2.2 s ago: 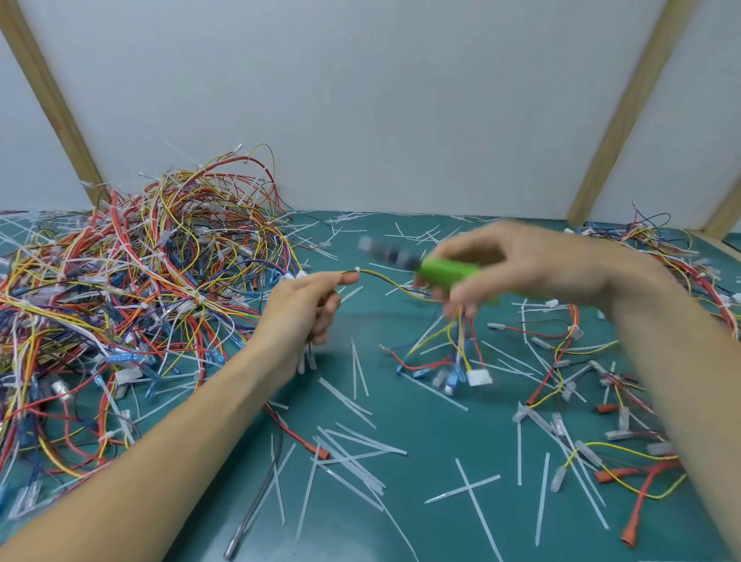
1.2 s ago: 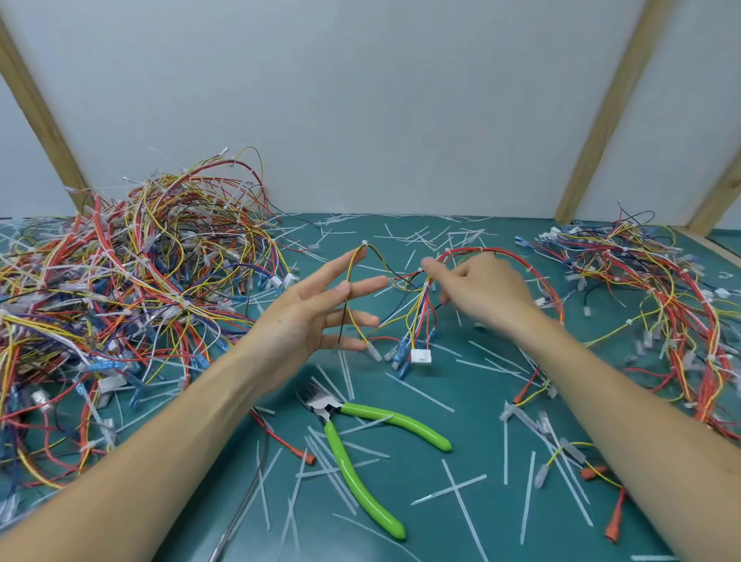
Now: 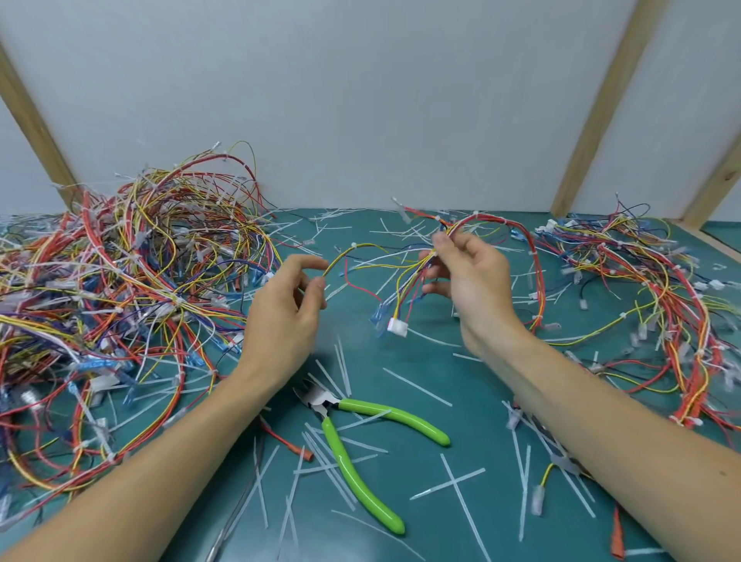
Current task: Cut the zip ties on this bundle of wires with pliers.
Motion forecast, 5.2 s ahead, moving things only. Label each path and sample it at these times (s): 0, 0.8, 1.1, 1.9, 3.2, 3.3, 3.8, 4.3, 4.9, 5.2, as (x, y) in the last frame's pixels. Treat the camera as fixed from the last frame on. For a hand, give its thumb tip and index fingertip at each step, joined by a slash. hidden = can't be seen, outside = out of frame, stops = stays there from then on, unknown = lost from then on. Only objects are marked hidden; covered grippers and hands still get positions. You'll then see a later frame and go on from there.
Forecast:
zip-tied bundle of colored wires: (480, 217) (464, 249) (452, 256) (436, 250) (439, 248) (438, 247) (428, 243) (428, 244) (439, 255) (430, 258)
left hand: (319, 279)/(328, 269) (372, 303)/(368, 286) (372, 305)/(355, 296) (367, 312)/(352, 308) (367, 299)/(361, 294) (371, 297)/(367, 293) (376, 301)/(374, 279) (371, 299)/(374, 289) (369, 307)/(371, 298) (384, 312)/(380, 287)
right hand: (435, 238)/(434, 246) (378, 280)/(379, 285) (373, 285)/(365, 289) (404, 259)/(399, 282) (402, 259)/(401, 301) (397, 261)/(398, 305) (378, 280)/(386, 312) (379, 281)/(387, 321) (415, 252)/(403, 293) (391, 269)/(389, 309)

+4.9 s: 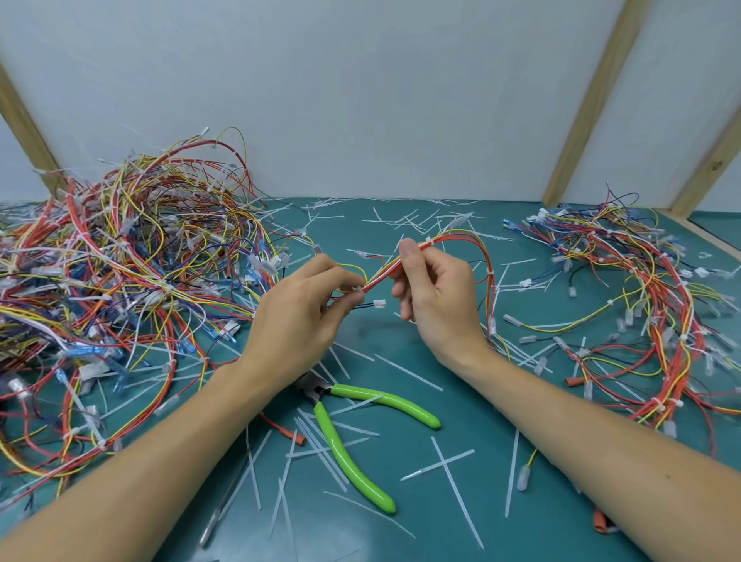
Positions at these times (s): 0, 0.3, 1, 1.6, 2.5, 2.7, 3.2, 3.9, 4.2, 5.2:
zip-tied bundle of colored wires: (431, 241) (422, 244) (409, 252) (373, 224) (413, 319) (412, 318) (414, 154) (347, 328) (362, 336) (359, 333)
left hand: (361, 294)/(363, 285) (376, 299)/(372, 273) (360, 290)/(363, 287) (315, 254)/(318, 257) (364, 279)/(375, 269) (353, 272)/(354, 269) (291, 245)/(294, 226) (319, 244)/(338, 253) (349, 272)/(363, 268) (328, 259)/(348, 265)
right hand: (407, 238)/(395, 280) (383, 255)/(382, 296) (441, 222)/(408, 252) (418, 253)/(414, 264) (340, 249)/(376, 298) (334, 264)/(368, 296) (446, 143)/(429, 169) (351, 337)/(370, 346) (358, 231)/(377, 273) (378, 245)/(378, 257)

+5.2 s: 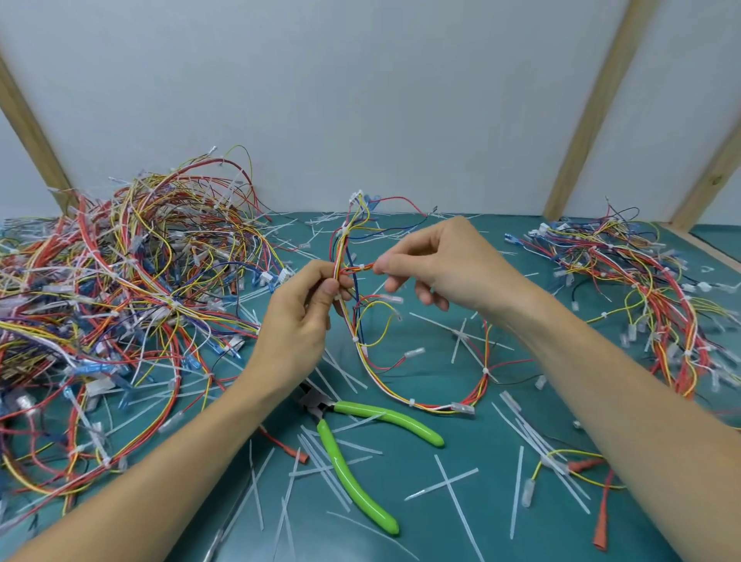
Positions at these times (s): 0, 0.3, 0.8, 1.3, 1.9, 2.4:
zip-tied bundle of colored wires: (362, 350) (359, 352) (358, 349) (373, 335) (563, 268) (673, 331)
left hand: (332, 276)/(352, 282) (337, 283)/(356, 288) (339, 278)/(352, 269) (386, 299)/(358, 272) (567, 337)/(563, 311) (638, 413)/(681, 376)
right hand: (381, 263)/(381, 274) (393, 256)/(391, 241) (348, 256)/(362, 278) (388, 236)/(389, 235) (571, 174)/(558, 157) (642, 245)/(625, 233)

